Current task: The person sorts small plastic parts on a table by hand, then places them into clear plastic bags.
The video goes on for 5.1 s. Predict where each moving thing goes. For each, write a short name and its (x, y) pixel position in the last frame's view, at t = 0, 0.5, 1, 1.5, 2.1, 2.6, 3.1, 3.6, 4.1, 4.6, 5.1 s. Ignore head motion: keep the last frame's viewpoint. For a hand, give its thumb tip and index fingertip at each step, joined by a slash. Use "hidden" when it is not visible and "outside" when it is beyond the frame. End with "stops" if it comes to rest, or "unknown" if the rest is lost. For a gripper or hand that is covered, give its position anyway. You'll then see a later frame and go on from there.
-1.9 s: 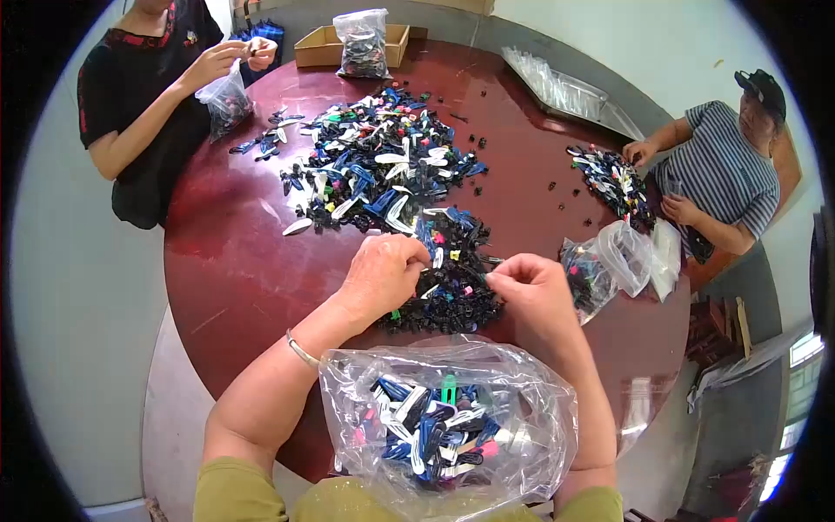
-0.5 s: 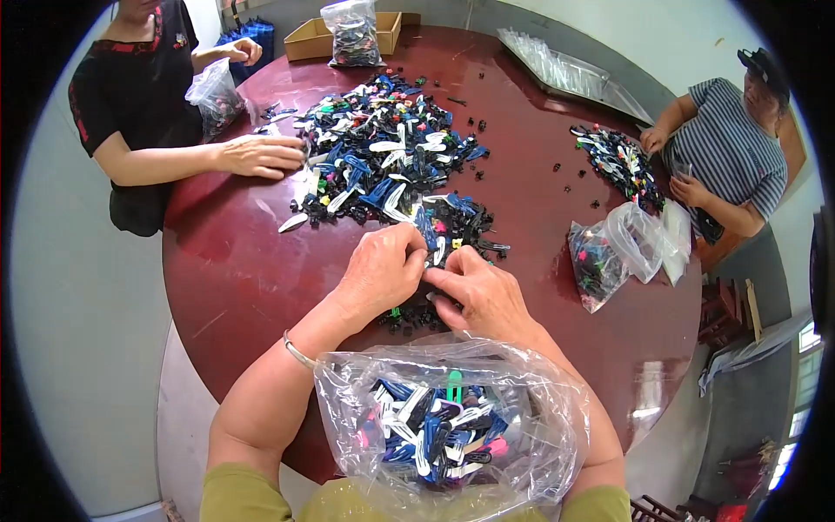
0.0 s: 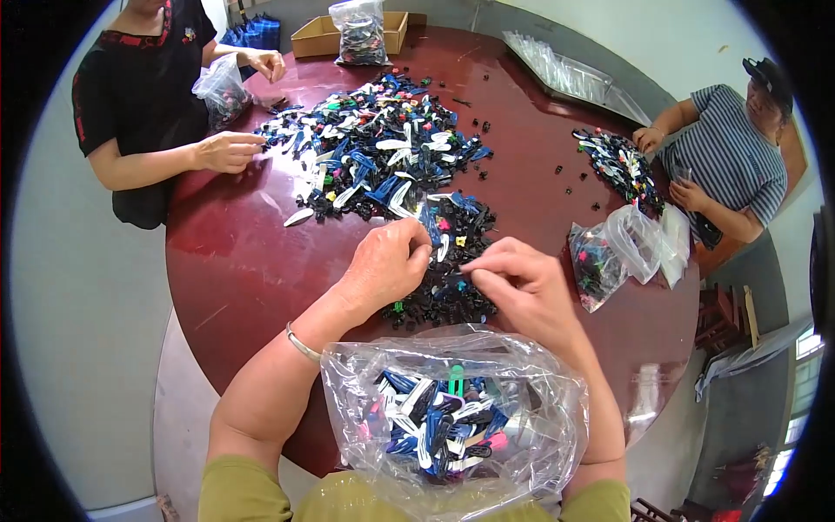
black snap clip: hidden hidden (461, 267) (531, 282) hidden hidden hidden hidden hidden hidden hidden
black snap clip: hidden hidden hidden hidden hidden hidden hidden hidden (498, 238) (512, 272) hidden
blue snap clip: hidden hidden hidden hidden hidden hidden hidden hidden hidden (469, 259) (503, 271)
left hand: (424, 247)/(421, 244) (434, 254)/(432, 250) (451, 269)/(453, 261) (435, 240)/(436, 234) (440, 274)/(441, 262) (443, 291)/(444, 266) (435, 273)/(434, 266) (432, 264)/(432, 262) (422, 253)/(421, 247) (446, 257)/(447, 251) (433, 253)/(434, 248)
right hand: (473, 281)/(468, 272) (490, 299)/(486, 295) (468, 273)/(474, 264) (550, 277)/(559, 265) (489, 265)/(493, 262) (540, 309)/(541, 299) (511, 249)/(512, 241) (503, 256)/(507, 251) (507, 248)/(510, 249) (521, 287)/(519, 278) (515, 295)/(518, 291)

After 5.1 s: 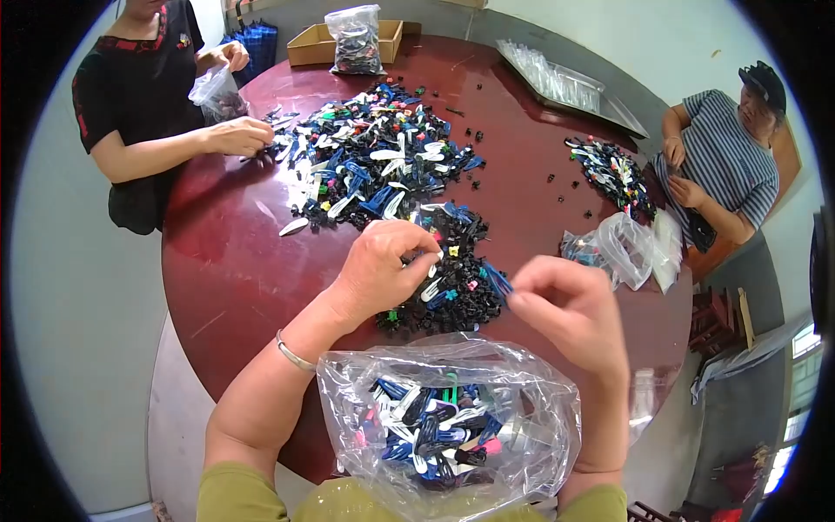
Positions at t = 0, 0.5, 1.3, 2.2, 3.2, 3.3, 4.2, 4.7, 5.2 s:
large clear bag of snap clips: (446, 424) (446, 424) (446, 424) (446, 424) (446, 424) (446, 424) (446, 424) (426, 408) (490, 449)
small heap of mostly black hair clips: (449, 274) (449, 274) (449, 274) (442, 272) (440, 252) stops
white snap clip: (431, 290) (431, 290) (459, 286) hidden hidden hidden hidden hidden hidden
left hand: (427, 263)/(427, 257) (428, 300)/(426, 283) (442, 284)/(439, 278) (411, 344)/(424, 268) (415, 245)/(408, 212) (407, 240)/(400, 211) (397, 246)/(373, 240) stops
right hand: (507, 303)/(510, 299) (485, 304)/(480, 298) (476, 290)/(476, 286) (457, 323)/(460, 281) (469, 272)/(483, 236) (494, 270)/(504, 240) outside/(511, 408) (470, 437)/(464, 384) (575, 508)/(585, 499)

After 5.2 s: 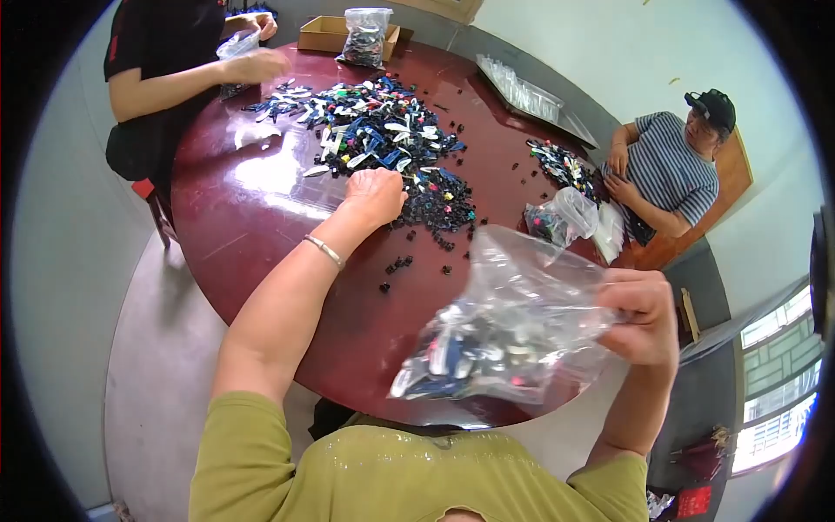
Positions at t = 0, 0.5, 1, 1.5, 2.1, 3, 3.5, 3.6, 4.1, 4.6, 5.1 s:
large clear bag of snap clips: (502, 329) (588, 292) (589, 304) stops
small clear bag of mini claw clips: (560, 218) (560, 218) (560, 218) (558, 212) (505, 272) (473, 338) (473, 338) (473, 338) (473, 338) (473, 338) (487, 339)
small heap of mostly black hair clips: (433, 201) (433, 201) (433, 201) (433, 201) (433, 201) (433, 201) (434, 216) (434, 218) (438, 233) stops
left hand: (404, 198)/(387, 193) (404, 198)/(386, 192) (403, 197)/(387, 192) (405, 197)/(389, 193) (412, 180)/(398, 184) (398, 166)/(389, 155) (431, 200)/(430, 193) (427, 188)/(428, 185) (426, 228)/(426, 192) (439, 265)/(435, 244) (486, 323)/(485, 289)
right hand: (588, 332)/(594, 317) (631, 294)/(637, 303) (607, 241)/(622, 227) (583, 198)/(585, 197) (558, 240)/(559, 228) (520, 228)/(521, 214) (435, 171)/(440, 166) (435, 186)/(436, 175) (461, 247)/(472, 209) (448, 248)/(461, 213) (459, 248)/(474, 220)

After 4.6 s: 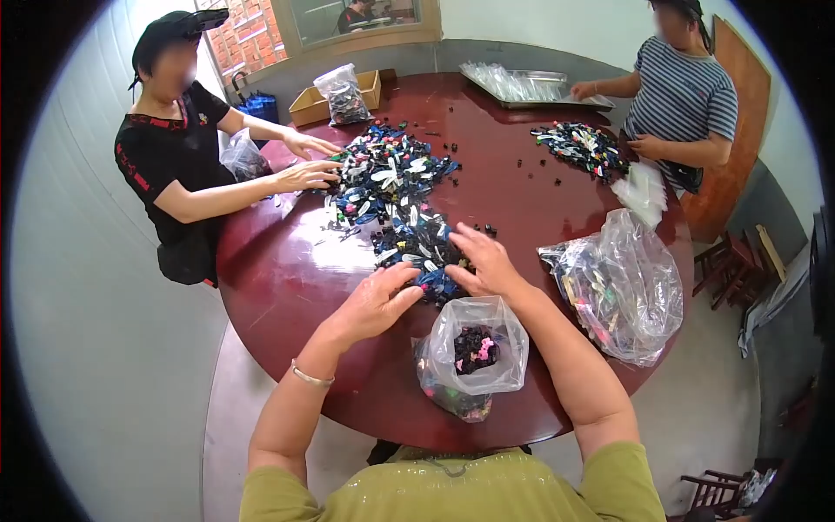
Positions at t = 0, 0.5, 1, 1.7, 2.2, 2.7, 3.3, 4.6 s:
small clear bag of mini claw clips: (470, 358) (478, 359) (472, 363) (467, 367) (474, 350) (493, 345) (488, 363) (441, 370)
left hand: (419, 296)/(420, 276) (451, 346)/(464, 309) (434, 346)/(437, 310) (427, 357)/(431, 325) (444, 312)/(446, 282) (456, 342)/(454, 297) (472, 308)/(463, 302) (388, 327)/(382, 298)
right hand: (448, 273)/(453, 235) (464, 269)/(474, 236) (470, 250)/(483, 232) (500, 257)/(499, 257) (490, 260)/(493, 254) (498, 258)/(498, 252) (495, 259)/(495, 252) (453, 310)/(450, 288)

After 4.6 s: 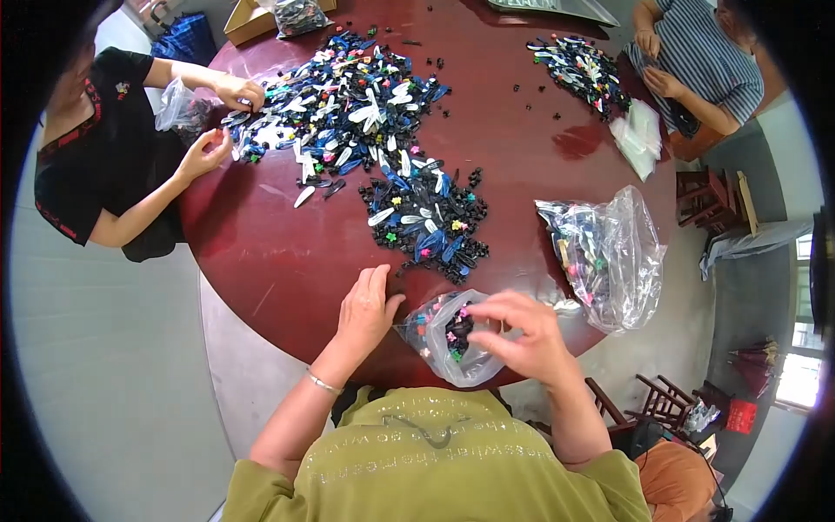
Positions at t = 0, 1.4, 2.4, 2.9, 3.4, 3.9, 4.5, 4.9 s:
black mini claw clip: hidden hidden hidden (483, 248) (496, 272) hidden hidden hidden
black mini claw clip: hidden hidden hidden hidden hidden (474, 240) (486, 266) hidden
left hand: (399, 297)/(389, 271) (406, 281)/(404, 266) (440, 256)/(445, 242) (442, 258)/(446, 240) (446, 255)/(449, 247) (436, 250)/(438, 238) (432, 239)/(429, 225) (432, 241)/(430, 232)
right hand: (480, 325)/(479, 310) (502, 328)/(499, 310) (508, 284)/(509, 279) (486, 255)/(486, 244) (495, 280)/(496, 266) (478, 248)/(481, 240) (486, 273)/(490, 263) (471, 250)/(471, 247)

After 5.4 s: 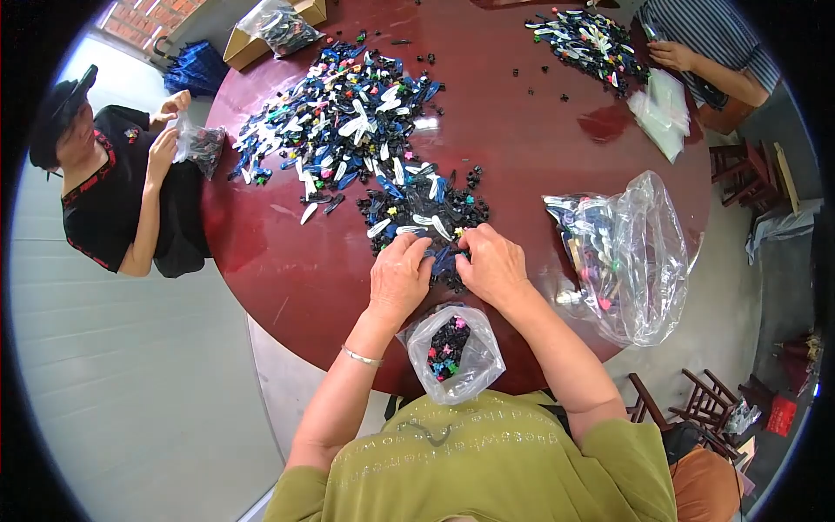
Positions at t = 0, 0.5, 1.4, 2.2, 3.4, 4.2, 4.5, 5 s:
left hand: (430, 261)/(427, 243) (436, 266)/(432, 253) (425, 266)/(424, 253) (426, 257)/(423, 245) (447, 266)/(448, 252) (440, 263)/(438, 255) (438, 264)/(439, 252) (439, 273)/(441, 254)
right hand: (459, 258)/(466, 251) (469, 267)/(471, 264) (454, 249)/(456, 244) (443, 249)/(447, 246) (485, 260)/(488, 252) (474, 306)/(472, 290) (483, 270)/(485, 260) (473, 266)/(477, 258)

